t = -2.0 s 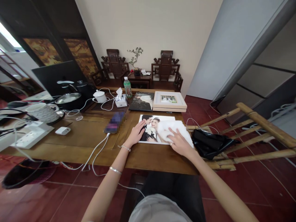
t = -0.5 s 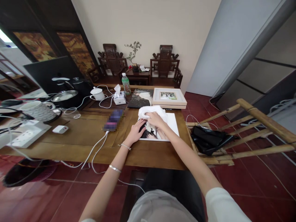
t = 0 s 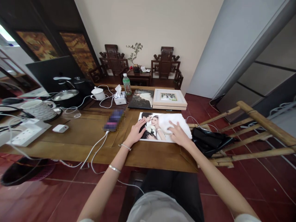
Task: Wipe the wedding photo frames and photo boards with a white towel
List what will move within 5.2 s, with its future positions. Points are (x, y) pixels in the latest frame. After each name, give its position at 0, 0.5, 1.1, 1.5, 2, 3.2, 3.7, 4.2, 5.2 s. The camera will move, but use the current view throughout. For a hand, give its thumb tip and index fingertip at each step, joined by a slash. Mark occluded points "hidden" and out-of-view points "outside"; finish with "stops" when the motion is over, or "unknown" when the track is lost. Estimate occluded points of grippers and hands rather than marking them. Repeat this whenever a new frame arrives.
white towel: (176, 126) (173, 130) (174, 130) (173, 133) (172, 117) (171, 119) (174, 137) (172, 116) (172, 117)
right hand: (174, 134)/(166, 131) (173, 140)/(164, 136) (174, 141)/(165, 138) (175, 145)/(166, 143) (170, 123)/(164, 120) (170, 124)/(163, 122) (174, 148)/(165, 145) (171, 119)/(164, 117) (171, 122)/(165, 119)

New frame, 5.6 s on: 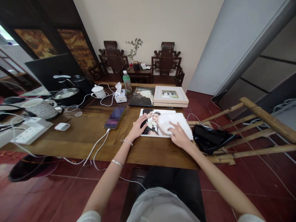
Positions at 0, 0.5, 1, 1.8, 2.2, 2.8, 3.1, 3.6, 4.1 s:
white towel: (176, 125) (170, 122) (167, 118) (161, 113) (163, 126) (169, 117) (154, 126) (167, 117) (160, 112)
left hand: (147, 124)/(149, 117) (148, 124)/(149, 117) (147, 124)/(149, 117) (146, 123)/(148, 117) (146, 123)/(148, 116) (144, 120)/(147, 115) (139, 119)/(144, 112) (147, 123)/(149, 118) (146, 123)/(149, 118)
right hand: (174, 134)/(166, 131) (169, 129)/(162, 127) (163, 123)/(158, 122) (157, 118)/(153, 118) (159, 134)/(153, 132) (164, 123)/(158, 120) (151, 136)/(144, 137) (161, 122)/(156, 120) (157, 117)/(153, 116)

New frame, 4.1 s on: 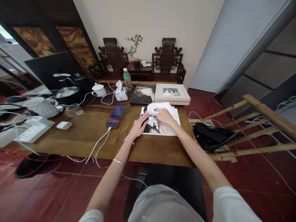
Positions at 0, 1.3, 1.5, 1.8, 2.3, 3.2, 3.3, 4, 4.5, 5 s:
white towel: (161, 110) (175, 110) (177, 120) (178, 135) (169, 110) (166, 118) (164, 113) (167, 132) (157, 115) (170, 125)
left hand: (147, 122)/(150, 116) (148, 122)/(150, 116) (148, 122)/(150, 116) (148, 122)/(150, 116) (148, 122)/(150, 116) (147, 122)/(149, 115) (147, 122)/(149, 115) (146, 121)/(149, 115) (143, 118)/(146, 111) (148, 122)/(150, 116)
right hand: (159, 115)/(154, 114) (173, 114)/(167, 113) (176, 128)/(168, 125) (179, 148)/(170, 146) (167, 114)/(162, 114) (163, 122)/(157, 121) (161, 118)/(156, 118) (167, 143)/(157, 141) (154, 123)/(147, 121) (170, 132)/(162, 132)

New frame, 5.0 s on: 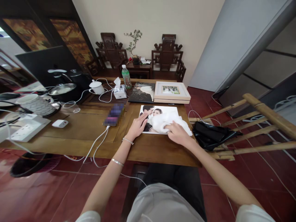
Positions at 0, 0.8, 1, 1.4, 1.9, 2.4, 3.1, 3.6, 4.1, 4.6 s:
white towel: (170, 124) (164, 110) (176, 112) (178, 130) (174, 112) (175, 127) (174, 112) (176, 123) (177, 116) (176, 116)
right hand: (169, 131)/(162, 131) (160, 113)/(155, 113) (174, 116)/(167, 114) (179, 140)/(169, 139) (172, 116)/(165, 115) (176, 138)/(166, 137) (171, 116)/(165, 114) (176, 133)/(168, 131) (174, 120)/(167, 119) (174, 121)/(167, 119)

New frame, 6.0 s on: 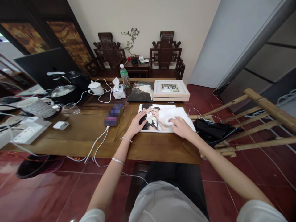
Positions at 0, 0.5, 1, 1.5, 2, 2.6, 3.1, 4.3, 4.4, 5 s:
white towel: (176, 119) (171, 121) (165, 109) (174, 129) (163, 109) (169, 122) (153, 107) (177, 124) (176, 118) (176, 114)
right hand: (175, 125)/(167, 123) (169, 128)/(161, 127) (160, 114)/(156, 114) (174, 137)/(167, 138) (157, 115)/(153, 115) (168, 130)/(163, 131) (149, 109)/(145, 110) (177, 133)/(169, 132) (175, 124)/(168, 123) (175, 118)/(169, 117)

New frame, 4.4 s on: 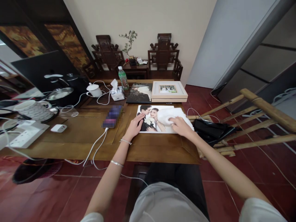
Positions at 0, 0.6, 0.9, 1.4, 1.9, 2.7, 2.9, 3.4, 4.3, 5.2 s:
white towel: (175, 119) (175, 114) (178, 134) (170, 112) (172, 114) (168, 110) (167, 106) (170, 126) (163, 108) (164, 116)
right hand: (174, 125)/(167, 124) (174, 119)/(167, 118) (180, 145)/(170, 145) (170, 116)/(163, 115) (171, 120)/(163, 119) (166, 115)/(159, 115) (165, 109)/(159, 109) (169, 135)/(161, 135) (160, 111)/(156, 112) (160, 120)/(155, 120)

